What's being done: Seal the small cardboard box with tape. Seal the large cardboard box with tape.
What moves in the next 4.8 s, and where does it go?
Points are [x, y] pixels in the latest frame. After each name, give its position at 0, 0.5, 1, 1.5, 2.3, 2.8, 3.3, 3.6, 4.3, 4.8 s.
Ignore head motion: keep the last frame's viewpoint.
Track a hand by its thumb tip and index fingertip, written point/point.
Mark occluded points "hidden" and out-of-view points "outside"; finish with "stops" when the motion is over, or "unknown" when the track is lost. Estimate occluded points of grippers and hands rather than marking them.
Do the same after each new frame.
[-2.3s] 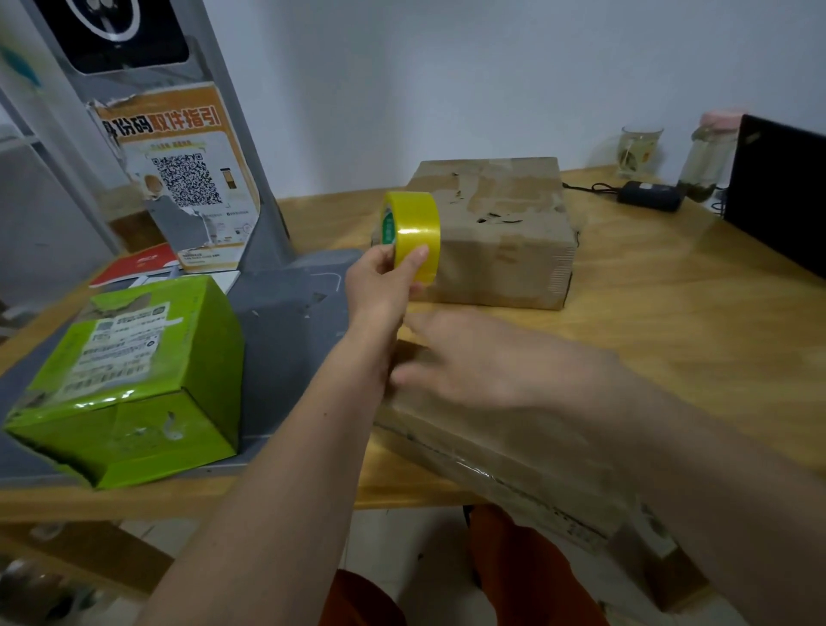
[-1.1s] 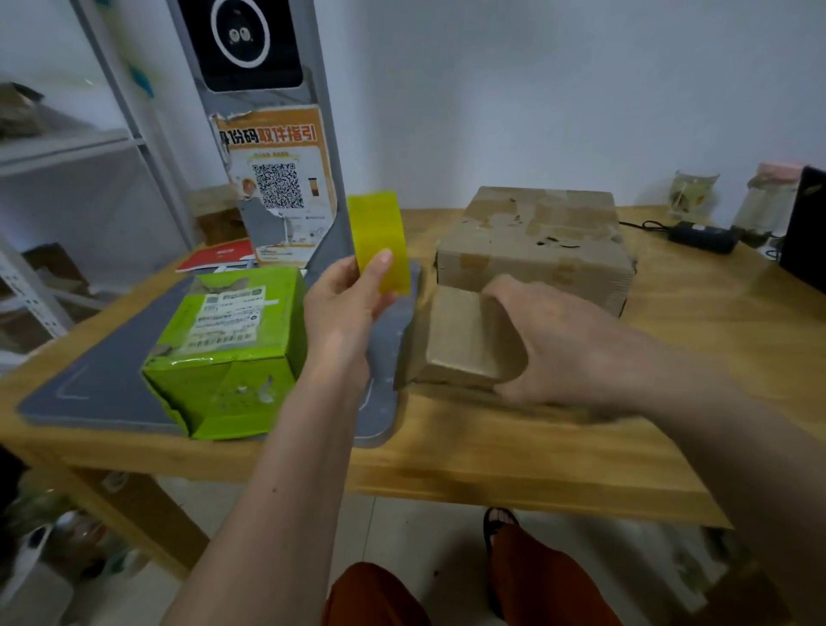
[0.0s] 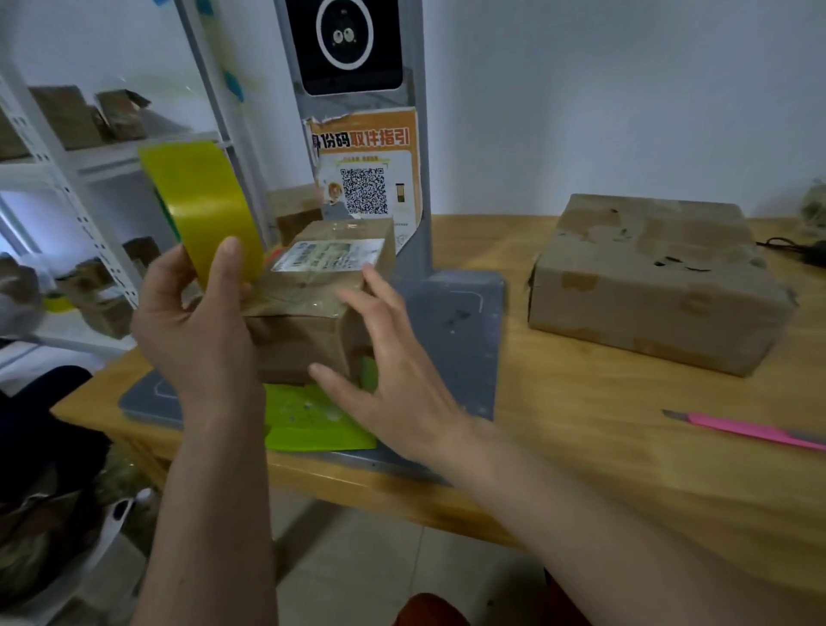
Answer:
yellow tape roll: [204, 210] [209, 180] [217, 139] [567, 254] [668, 272] [580, 207] [583, 228] [600, 274] outside outside
small cardboard box: [320, 294] [317, 290] [227, 354] [307, 307] hidden hidden hidden hidden hidden hidden
large cardboard box: [656, 278] [656, 278] [656, 278] [656, 278] [656, 278] [651, 277] [651, 290] [669, 332] [657, 378] [657, 378]
pink utility knife: [749, 430] [749, 430] [749, 430] [799, 436] outside outside outside hidden hidden hidden
right hand: [314, 366]/[328, 293] [363, 327]/[335, 287] [324, 344]/[275, 283] [672, 423]/[657, 387] [768, 347]/[786, 324] [770, 288]/[782, 286] [812, 304]/[812, 282] outside outside outside

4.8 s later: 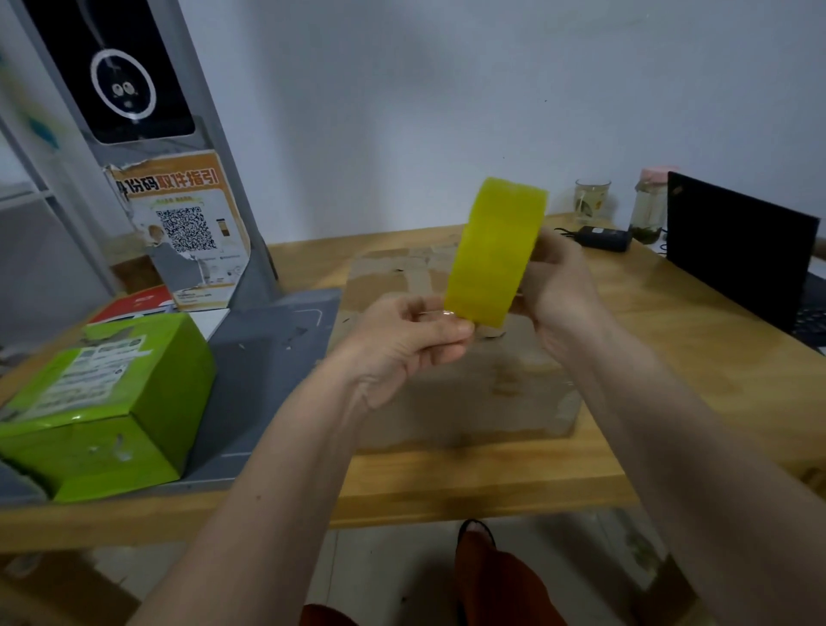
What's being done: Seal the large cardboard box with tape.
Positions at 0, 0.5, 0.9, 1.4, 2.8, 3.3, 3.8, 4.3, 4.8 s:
yellow tape roll: [496, 252] [365, 250] [346, 274] [366, 276] stops
left hand: [470, 336]/[468, 308] [426, 308]/[414, 281] [407, 309]/[393, 289] [421, 321]/[402, 292] [415, 321]/[400, 295] [414, 320]/[400, 301] [415, 321]/[399, 300] [416, 321]/[401, 303] [417, 323]/[403, 306]
right hand: [493, 256]/[485, 242] [460, 274]/[468, 256] [507, 327]/[466, 322] [485, 337]/[450, 320] [452, 326]/[450, 335] [447, 325]/[450, 341] [466, 339]/[461, 332] [457, 334]/[455, 339] [448, 331]/[450, 329]

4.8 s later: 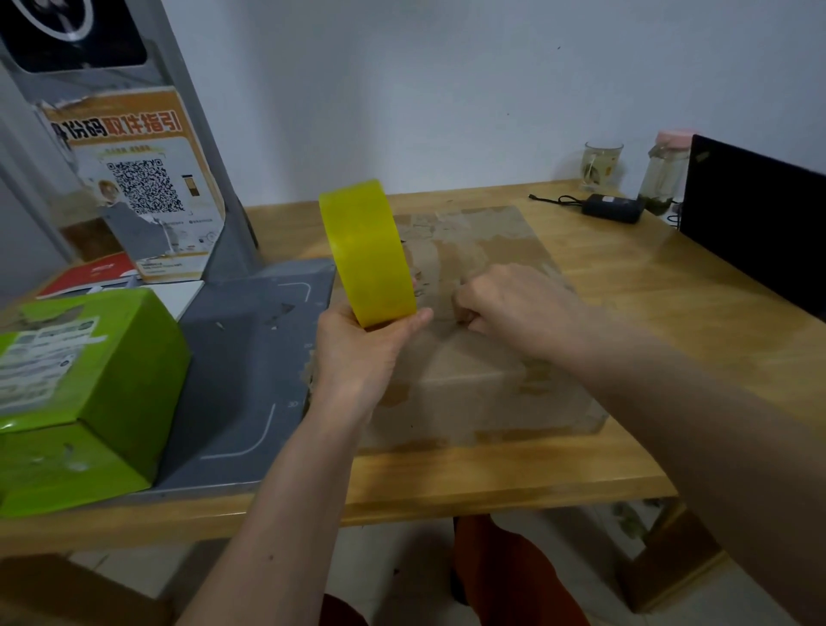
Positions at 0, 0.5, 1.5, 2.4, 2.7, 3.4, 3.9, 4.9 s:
yellow tape roll: [368, 252] [369, 253] [384, 254] [465, 260] [515, 225] [435, 210] [484, 211] [514, 254]
pink utility knife: hidden hidden hidden hidden hidden hidden [597, 315] [615, 286]
left hand: [434, 307]/[419, 287] [433, 306]/[418, 294] [442, 309]/[425, 303] [471, 363]/[438, 286] [479, 409]/[462, 340] [418, 258]/[414, 255] [465, 237]/[446, 205] [441, 293]/[406, 245]
right hand: [465, 315]/[467, 312] [460, 323]/[433, 303] [492, 334]/[472, 309] [456, 258]/[451, 259] [519, 206]/[522, 194] [452, 213]/[454, 187] [520, 238]/[509, 174] [609, 303]/[610, 309]

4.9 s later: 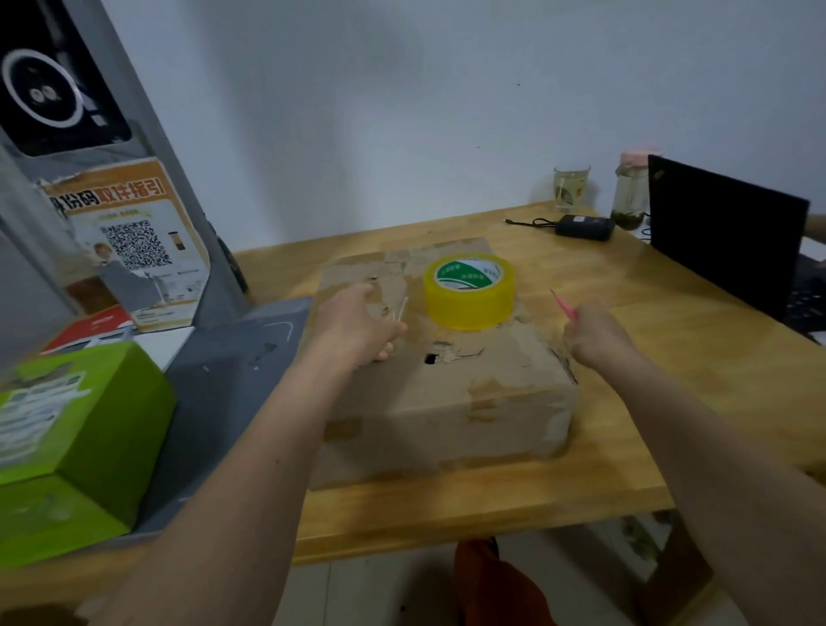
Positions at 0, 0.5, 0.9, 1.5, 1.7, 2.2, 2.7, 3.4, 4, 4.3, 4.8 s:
pink utility knife: [565, 308] [436, 304] [432, 313] [420, 291] [417, 294] [347, 319] hidden hidden hidden hidden [354, 325]
strip of clear tape: hidden hidden hidden [389, 317] [354, 324] [332, 336] [349, 340] [381, 330] [420, 311] [435, 310] [443, 312]
left hand: [400, 327]/[368, 284] [385, 312]/[389, 318] [376, 304]/[374, 314] [361, 305]/[363, 317] [319, 305]/[323, 317] [302, 318]/[303, 330] [328, 305]/[338, 327] [385, 324]/[357, 335] [422, 341]/[401, 295] [413, 352]/[402, 339] [404, 312]/[404, 319]
right hand: [567, 323]/[570, 329] [453, 307]/[452, 318] [453, 314]/[453, 322] [435, 293]/[430, 297] [427, 295]/[426, 299] [357, 317]/[348, 325] [359, 313]/[327, 347] [381, 312]/[363, 331] [433, 294]/[421, 288] [457, 265]/[448, 268] [475, 292]/[474, 308]

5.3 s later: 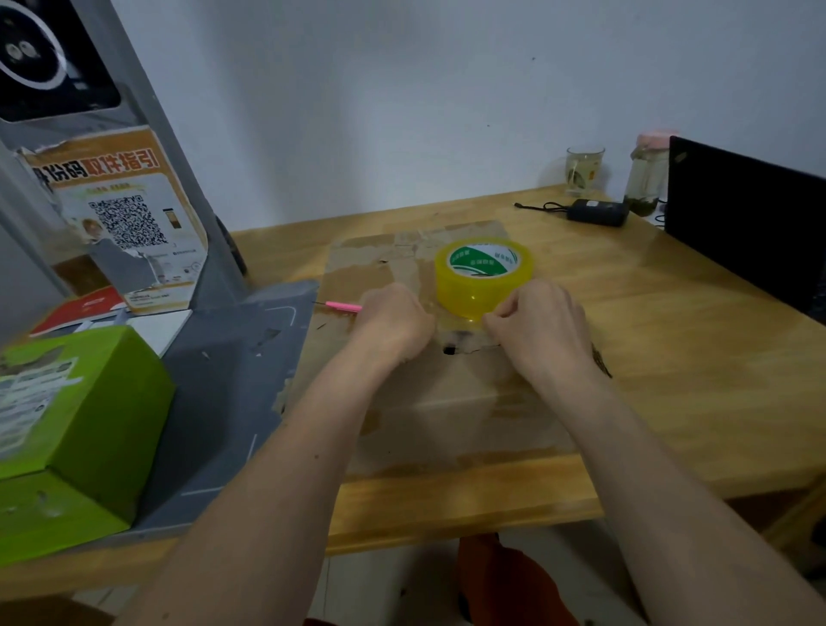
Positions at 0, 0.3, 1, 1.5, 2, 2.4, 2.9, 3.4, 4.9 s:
left hand: [419, 317]/[421, 335] [418, 321]/[423, 334] [416, 319]/[407, 300] [491, 414]/[424, 317] [466, 404]/[418, 316] [456, 398]/[408, 319] [453, 419]/[425, 330] [397, 273]/[396, 273] [404, 286]/[382, 285]
right hand: [494, 316]/[497, 343] [493, 317]/[510, 280] [522, 322]/[511, 308] [487, 364]/[495, 382] [433, 375]/[425, 352] [422, 368]/[429, 340] [405, 380]/[400, 363] [409, 251]/[400, 266] [412, 269]/[402, 252]

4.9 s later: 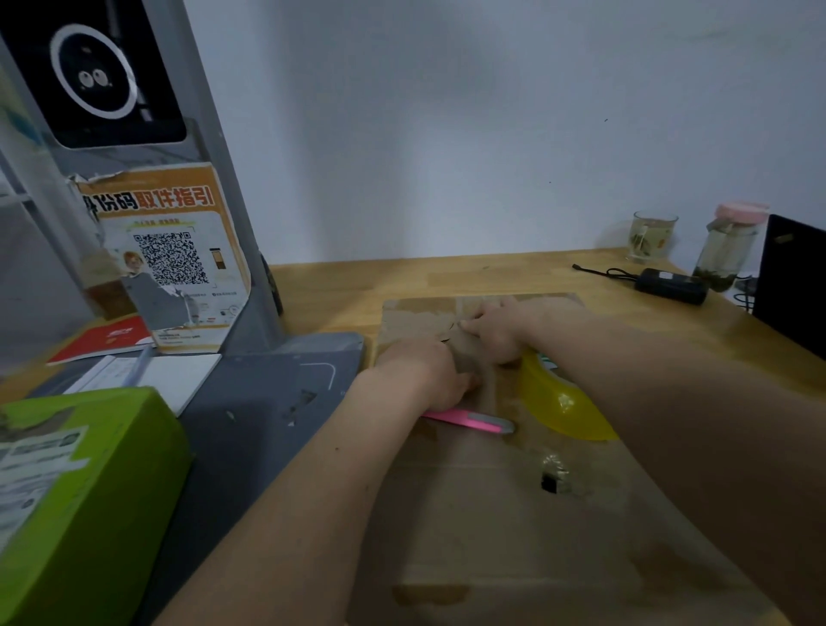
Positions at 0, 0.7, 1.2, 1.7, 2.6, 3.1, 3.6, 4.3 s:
yellow tape roll: [565, 398] [565, 398] [565, 398] [565, 398] [582, 377] [579, 377] [588, 374] [497, 406]
left hand: [475, 370]/[443, 360] [498, 390]/[439, 330] [504, 381]/[447, 342] [503, 357]/[490, 371] [541, 436]/[514, 518] [536, 451]/[519, 522] [535, 442]/[523, 477] [576, 504]/[442, 352]
right hand: [483, 347]/[468, 321] [490, 348]/[443, 330] [479, 366]/[459, 329] [581, 296]/[598, 319] [589, 443]/[614, 341] [624, 422]/[625, 338] [608, 430]/[598, 385] [578, 424]/[516, 409]

